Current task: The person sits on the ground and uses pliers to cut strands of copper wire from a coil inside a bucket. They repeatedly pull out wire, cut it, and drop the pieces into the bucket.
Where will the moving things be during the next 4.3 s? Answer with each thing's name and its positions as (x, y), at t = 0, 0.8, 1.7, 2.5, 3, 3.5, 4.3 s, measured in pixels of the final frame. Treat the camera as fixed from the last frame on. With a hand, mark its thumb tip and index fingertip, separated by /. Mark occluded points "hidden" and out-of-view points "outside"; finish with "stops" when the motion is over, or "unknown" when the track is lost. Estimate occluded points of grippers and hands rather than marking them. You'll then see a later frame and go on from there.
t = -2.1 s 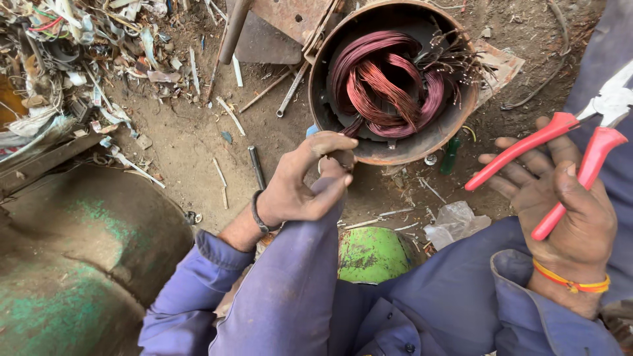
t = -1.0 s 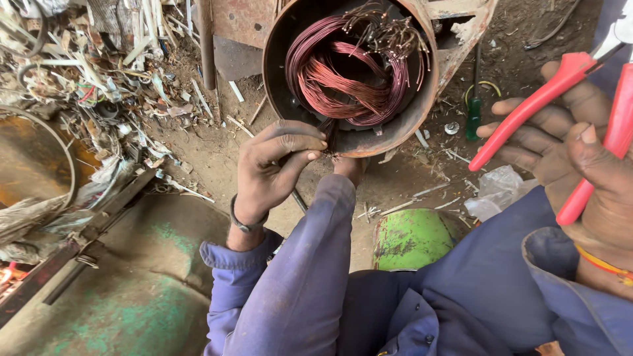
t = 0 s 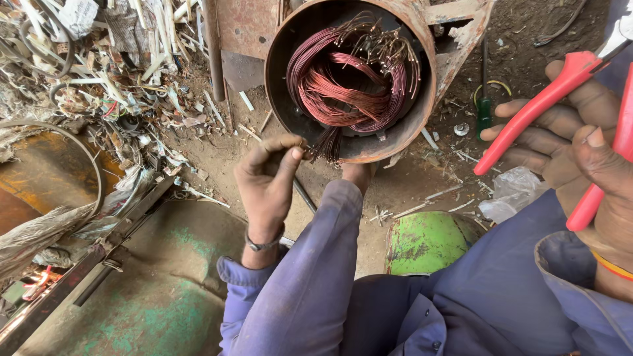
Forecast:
red-handled pliers: (605, 79) (589, 82) (586, 87) (594, 73) (544, 74) (552, 78) (553, 77)
left hand: (296, 149)/(294, 138) (302, 159)/(301, 144) (294, 141)/(293, 141) (345, 139)/(275, 95) (384, 168)/(373, 143) (344, 106)/(344, 80) (377, 136)/(369, 134)
right hand: (593, 137)/(554, 68) (589, 136)/(556, 73) (587, 141)/(553, 76) (558, 133)/(537, 72) (523, 127)/(514, 85) (525, 129)/(511, 102) (529, 131)/(510, 112)

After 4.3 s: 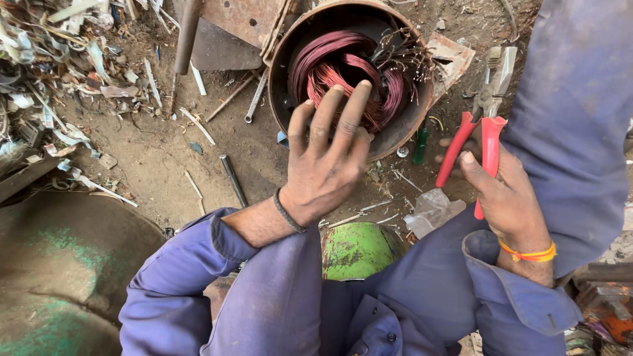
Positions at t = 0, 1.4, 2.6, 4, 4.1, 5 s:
red-handled pliers: (483, 121) (470, 108) (415, 185) (472, 136) (461, 142) (442, 148)
left hand: (352, 143)/(345, 139) (365, 134)/(364, 114) (359, 138)/(354, 123) (341, 113)/(331, 81) (352, 112)/(352, 75) (313, 18)/outside
right hand: (465, 157)/(449, 142) (454, 126)/(452, 129) (407, 220)/(409, 214) (451, 171)/(436, 158) (443, 165)/(428, 155) (420, 171)/(412, 150)

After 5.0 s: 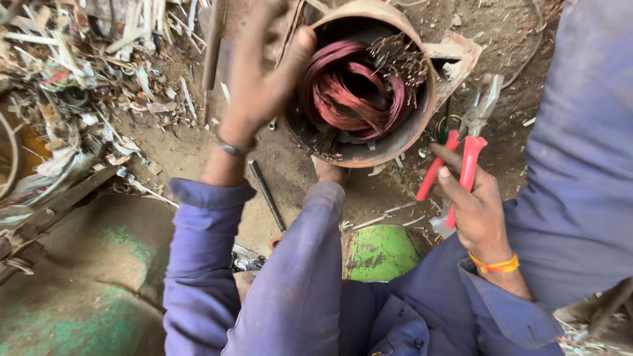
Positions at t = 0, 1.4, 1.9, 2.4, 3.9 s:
red-handled pliers: (465, 146) (405, 175) stops
bucket-like metal motor housing with copper coil: (358, 87) (362, 87) (361, 74) (349, 81) (382, 56)
left hand: (316, 28)/outside (342, 30)/(342, 17) outside outside outside
right hand: (441, 170)/(433, 149) (556, 124)/(519, 44) (427, 66)/(456, 22) (411, 69)/(441, 13) (431, 125)/(497, 67)

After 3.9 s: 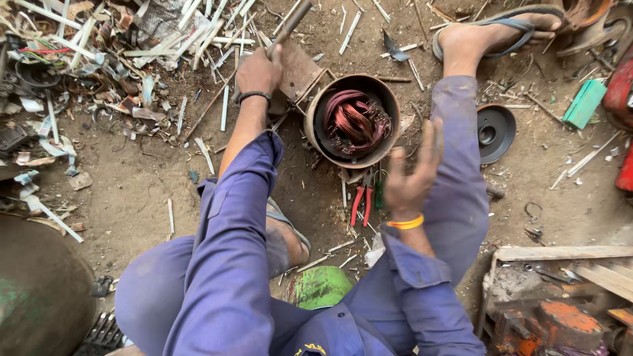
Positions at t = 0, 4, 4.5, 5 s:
bucket-like metal motor housing with copper coil: (353, 121) (333, 118) (351, 120) (411, 144)
left hand: (282, 39)/(270, 57) (269, 80)/(232, 75) (275, 71)/(258, 68) (449, 126)/(438, 105)
right hand: (396, 146)/(424, 123) (505, 105)/(512, 88) (628, 333)/outside (605, 190)/(599, 181)

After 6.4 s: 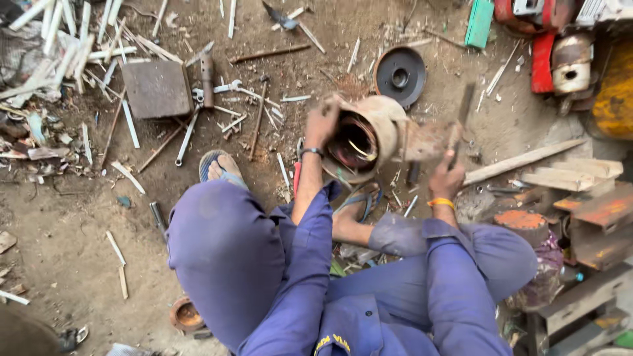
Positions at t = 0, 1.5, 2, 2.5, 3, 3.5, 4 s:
bucket-like metal motor housing with copper coil: (364, 136) (346, 133) (300, 123) (303, 107) (303, 105) (300, 117) (294, 126)
left hand: (345, 91)/(343, 90) (291, 117)/(302, 135) (237, 106)/(247, 119) (237, 85)/(238, 102) (235, 77)/(240, 98) (229, 89)/(241, 104) (227, 106)/(245, 114)
right hand: (450, 139)/(444, 149) (430, 115)/(434, 127) (392, 95)/(391, 112) (397, 76)/(397, 102) (395, 71)/(396, 96) (382, 79)/(380, 107) (381, 87)/(372, 117)

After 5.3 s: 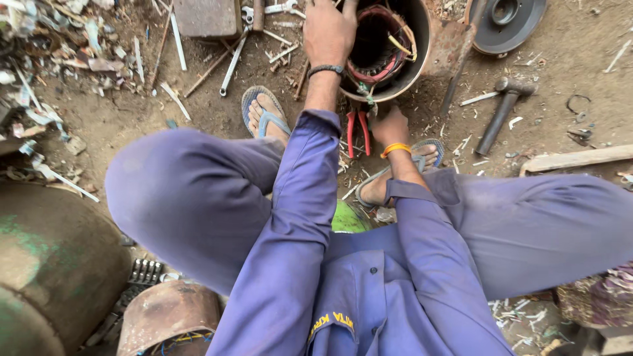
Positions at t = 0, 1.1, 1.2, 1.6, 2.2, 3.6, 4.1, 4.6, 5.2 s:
red-handled pliers: (357, 124) (357, 124) (357, 124) (356, 123) (325, 119) (291, 98) stops
bucket-like metal motor housing with copper coil: (381, 44) (366, 32) (366, 32) (366, 32) (366, 32) (385, 17) (382, 19) (390, 41) (387, 46)
right hand: (365, 101)/(385, 101) (371, 105)/(371, 118) (374, 97)/(371, 107) (393, 102)/(390, 108) (438, 105)/(478, 101) (429, 30)/(433, 8) outside (417, 74)/(418, 40) (446, 51)/(447, 73)

